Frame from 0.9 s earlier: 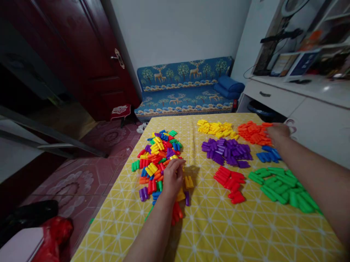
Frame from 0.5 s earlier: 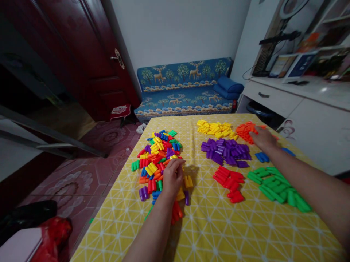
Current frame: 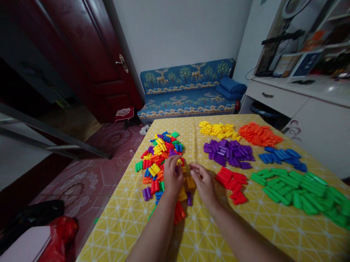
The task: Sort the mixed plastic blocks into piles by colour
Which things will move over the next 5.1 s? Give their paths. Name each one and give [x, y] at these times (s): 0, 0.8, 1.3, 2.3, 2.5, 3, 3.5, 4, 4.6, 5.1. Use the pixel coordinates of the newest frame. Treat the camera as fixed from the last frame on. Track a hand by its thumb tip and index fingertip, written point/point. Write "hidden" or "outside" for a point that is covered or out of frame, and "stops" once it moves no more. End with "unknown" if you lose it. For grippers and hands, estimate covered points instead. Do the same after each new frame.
purple plastic block: hidden hidden [184, 167] [195, 166] [194, 167] [220, 154] [238, 152] hidden hidden hidden
purple plastic block: hidden hidden hidden [181, 167] [178, 164] [179, 167] [181, 167] [183, 168] [179, 164] [198, 193]
purple plastic block: hidden hidden hidden hidden hidden [181, 161] [187, 159] [192, 163] [234, 144] [237, 141]
left hand: [179, 164]/[182, 157] [176, 160]/[179, 153] [186, 170]/[190, 163] [185, 170]/[185, 160] [183, 164]/[183, 158] [185, 162]/[186, 165] [188, 164]/[187, 157] [194, 167]/[191, 162] [189, 163]/[184, 155] [165, 155]/[179, 150]
right hand: [192, 171]/[190, 166] [194, 171]/[192, 167] [193, 171]/[191, 164] [200, 166]/[199, 167] [198, 166]/[199, 168] [217, 156]/[217, 152] [235, 153]/[235, 147] [198, 163]/[197, 153] [228, 152]/[233, 144] [194, 171]/[191, 167]

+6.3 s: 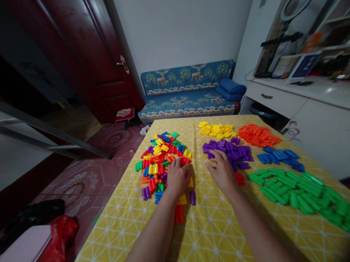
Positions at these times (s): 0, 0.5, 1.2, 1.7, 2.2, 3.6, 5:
purple plastic block: [211, 156] [208, 160] [204, 166] [204, 166] [203, 167] hidden hidden
pile of red blocks: [240, 179] [240, 179] [226, 180] [235, 192] [243, 192] stops
left hand: [189, 171]/[191, 164] [185, 167]/[185, 162] [186, 164]/[188, 159] [186, 164]/[188, 160] [185, 165]/[189, 162] [186, 166]/[188, 160] [179, 167]/[187, 163]
right hand: [207, 163]/[207, 151] [193, 173]/[189, 165] [211, 176]/[206, 167] [232, 192]/[221, 183] [202, 172]/[198, 160] [196, 170]/[195, 162] [193, 169]/[195, 162]

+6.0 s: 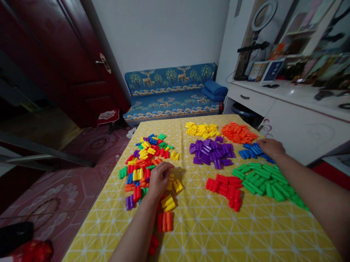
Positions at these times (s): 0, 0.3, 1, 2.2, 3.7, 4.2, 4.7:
bunch of yellow blocks: [178, 186] [178, 186] [181, 174] [179, 196] [180, 173] [182, 174] [182, 163]
yellow plastic block: [174, 156] [174, 156] [174, 156] [168, 158] [173, 173] [173, 179] [171, 168]
left hand: [169, 169]/[175, 168] [168, 170]/[175, 168] [172, 173]/[176, 170] [170, 163]/[174, 157] [173, 169]/[175, 165] [176, 170]/[178, 168] [167, 168]/[173, 164]
right hand: [256, 137]/[260, 142] [217, 146]/[213, 143] [186, 178]/[181, 173] [174, 195]/[175, 177] [184, 172]/[182, 169] [183, 176]/[180, 168] [185, 165]/[185, 156]

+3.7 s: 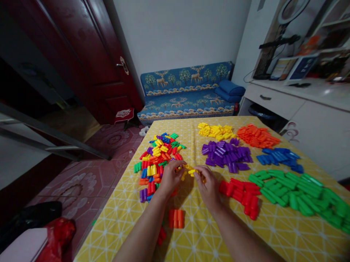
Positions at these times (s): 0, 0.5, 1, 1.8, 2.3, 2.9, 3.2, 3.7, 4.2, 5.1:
bunch of yellow blocks: [192, 172] [194, 174] [195, 163] [217, 128] hidden hidden hidden hidden hidden hidden
yellow plastic block: hidden [201, 180] [203, 185] [203, 185] [202, 185] [189, 167] [189, 166] [187, 142] [197, 128] hidden
yellow plastic block: [185, 172] [185, 178] [183, 167] [182, 167] [182, 167] [183, 168] [185, 168] [184, 142] hidden hidden
left hand: [185, 168]/[187, 165] [188, 169]/[190, 167] [179, 166]/[185, 164] [179, 166]/[186, 164] [179, 167]/[185, 164] [187, 171]/[189, 162] [184, 172]/[191, 163] [187, 144]/[186, 139] [196, 124]/[192, 123] [188, 249]/[194, 216]
right hand: [196, 172]/[194, 169] [194, 176]/[192, 168] [197, 165]/[198, 156] [213, 129]/[215, 124] [206, 188]/[199, 179] [190, 171]/[187, 165] [191, 168]/[189, 165] [193, 163]/[191, 163] stops

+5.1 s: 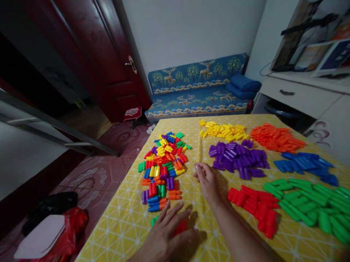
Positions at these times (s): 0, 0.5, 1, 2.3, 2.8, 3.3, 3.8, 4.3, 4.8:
orange plastic block: [180, 227] [181, 210] [182, 195] [182, 195] hidden hidden hidden hidden hidden
red plastic block: hidden hidden hidden [191, 172] [223, 172] [232, 192] hidden hidden hidden
red plastic block: hidden hidden hidden [186, 172] [199, 182] [209, 188] [224, 190] stops
left hand: outside/[198, 227] [190, 184]/[185, 165] [185, 160]/[186, 155] [186, 174]/[194, 170] [198, 187]/[201, 171] [209, 191]/[211, 186] [205, 191]/[210, 188] [179, 180]/[184, 171] [182, 161]/[185, 153]
right hand: [197, 166]/[195, 166] [197, 166]/[195, 166] [197, 166]/[194, 167] [193, 174]/[188, 167] [223, 175]/[219, 170] [217, 191]/[216, 181] [223, 186]/[221, 182] [200, 197]/[191, 193] [200, 194]/[193, 194]

